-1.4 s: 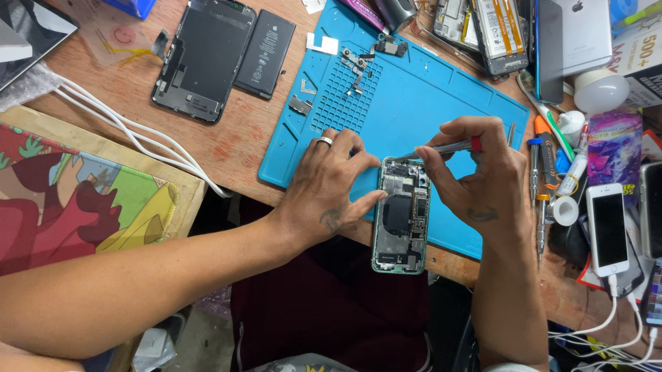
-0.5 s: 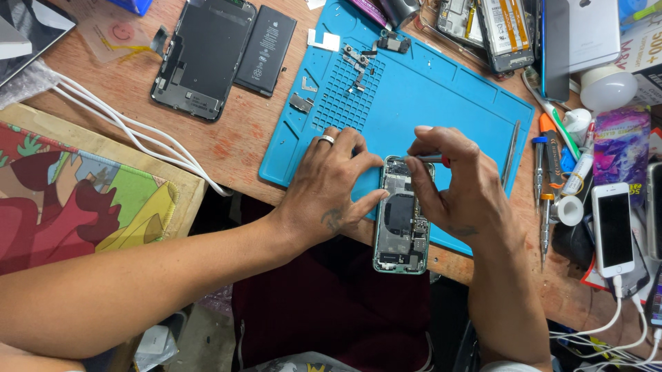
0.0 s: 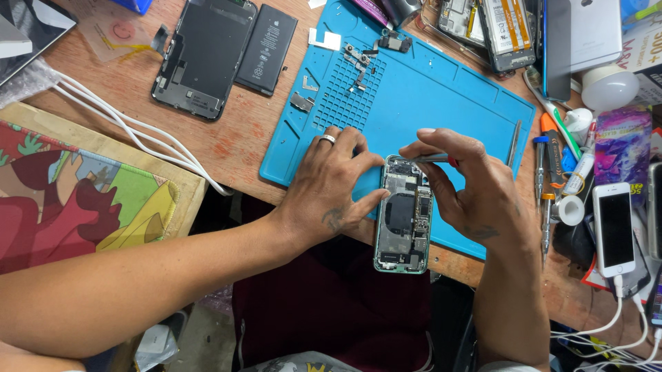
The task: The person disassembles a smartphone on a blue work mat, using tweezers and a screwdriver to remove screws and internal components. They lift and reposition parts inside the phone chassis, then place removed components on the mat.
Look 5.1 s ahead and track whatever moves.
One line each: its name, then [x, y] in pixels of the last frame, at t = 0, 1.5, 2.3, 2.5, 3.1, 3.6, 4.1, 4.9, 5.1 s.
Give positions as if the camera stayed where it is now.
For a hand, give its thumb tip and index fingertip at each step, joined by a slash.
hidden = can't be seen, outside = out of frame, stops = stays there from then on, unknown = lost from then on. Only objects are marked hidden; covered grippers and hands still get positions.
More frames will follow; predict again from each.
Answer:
red-capped precision screwdriver: [430, 158] [431, 155] [534, 114] [568, 107] [473, 145] [495, 156] stops
blue-capped precision screwdriver: [540, 172] [540, 172] hidden hidden hidden [532, 166] [525, 168] [473, 146] [482, 147]
left hand: [388, 198]/[375, 166] [387, 199]/[377, 166] [388, 209]/[385, 160] [386, 212]/[394, 159] [383, 213]/[395, 170] [385, 215]/[392, 171] stops
right hand: [418, 166]/[427, 130] [406, 157]/[432, 127] [504, 112]/[599, 76] [533, 104]/[634, 62] [461, 145]/[481, 106] [522, 161]/[543, 157] [520, 165]/[536, 162] [485, 131]/[505, 129] [535, 136]/[546, 135]

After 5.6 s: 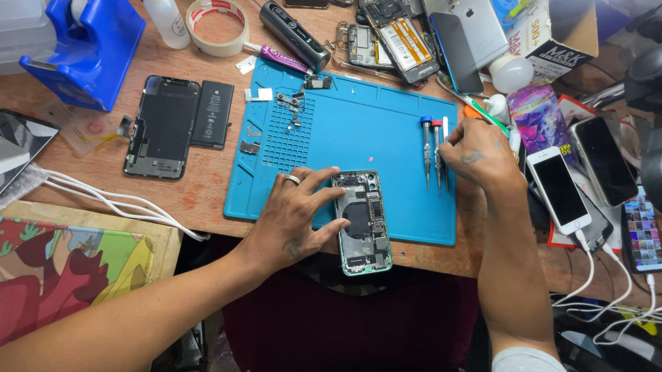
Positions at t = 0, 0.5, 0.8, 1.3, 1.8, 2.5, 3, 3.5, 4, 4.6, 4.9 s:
metal tweezers: [446, 147] [446, 145] [454, 153] [463, 178] [467, 188] [459, 163] [462, 112] [399, 93] [383, 90] stops
left hand: [346, 227]/[340, 194] [346, 230]/[339, 192] [351, 214]/[347, 180] outside/[613, 365] [565, 309]/[549, 301] [536, 327]/[553, 305] [325, 189]/[335, 177] [331, 198]/[336, 178] [337, 201]/[340, 185] [339, 203]/[339, 190] [339, 204]/[340, 190]
right hand: [446, 147]/[454, 146] [447, 150]/[457, 133] [449, 148]/[460, 130] [442, 138]/[455, 140] [453, 146]/[456, 139] [453, 153]/[454, 136] [458, 141]/[469, 131] [405, 85]/[416, 77] [388, 86]/[401, 80] stops

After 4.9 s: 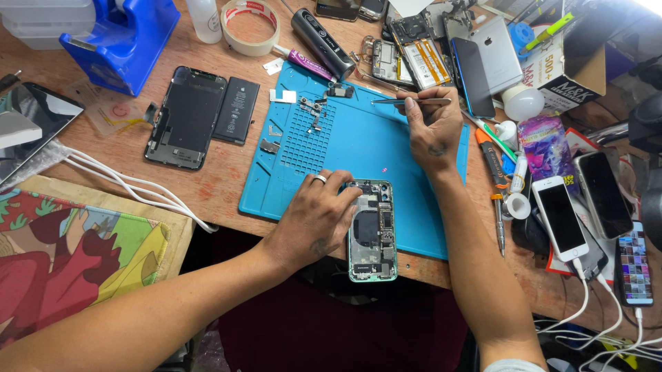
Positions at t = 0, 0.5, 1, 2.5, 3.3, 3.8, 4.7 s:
metal tweezers: [414, 101] [413, 102] [413, 101] [413, 102] [413, 101] [435, 130] [412, 186]
right hand: [409, 99]/[421, 95] [410, 100]/[422, 96] [410, 99]/[422, 95] [412, 100]/[422, 95] [413, 98]/[423, 93] [438, 128]/[449, 122] [413, 182]/[422, 178]

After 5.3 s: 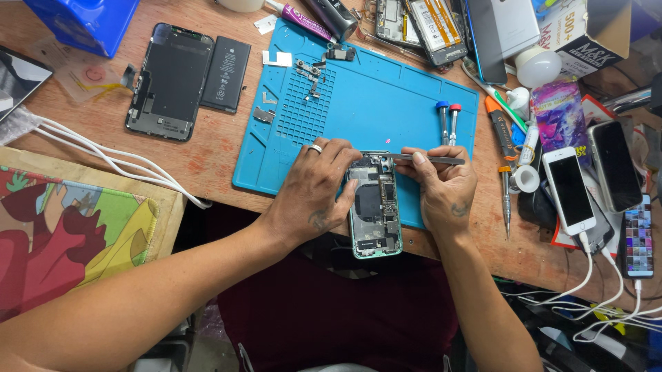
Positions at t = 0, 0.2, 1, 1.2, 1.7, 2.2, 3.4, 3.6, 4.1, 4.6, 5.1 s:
metal tweezers: [419, 158] [420, 158] [420, 161] [419, 161] [416, 168] [413, 175] stops

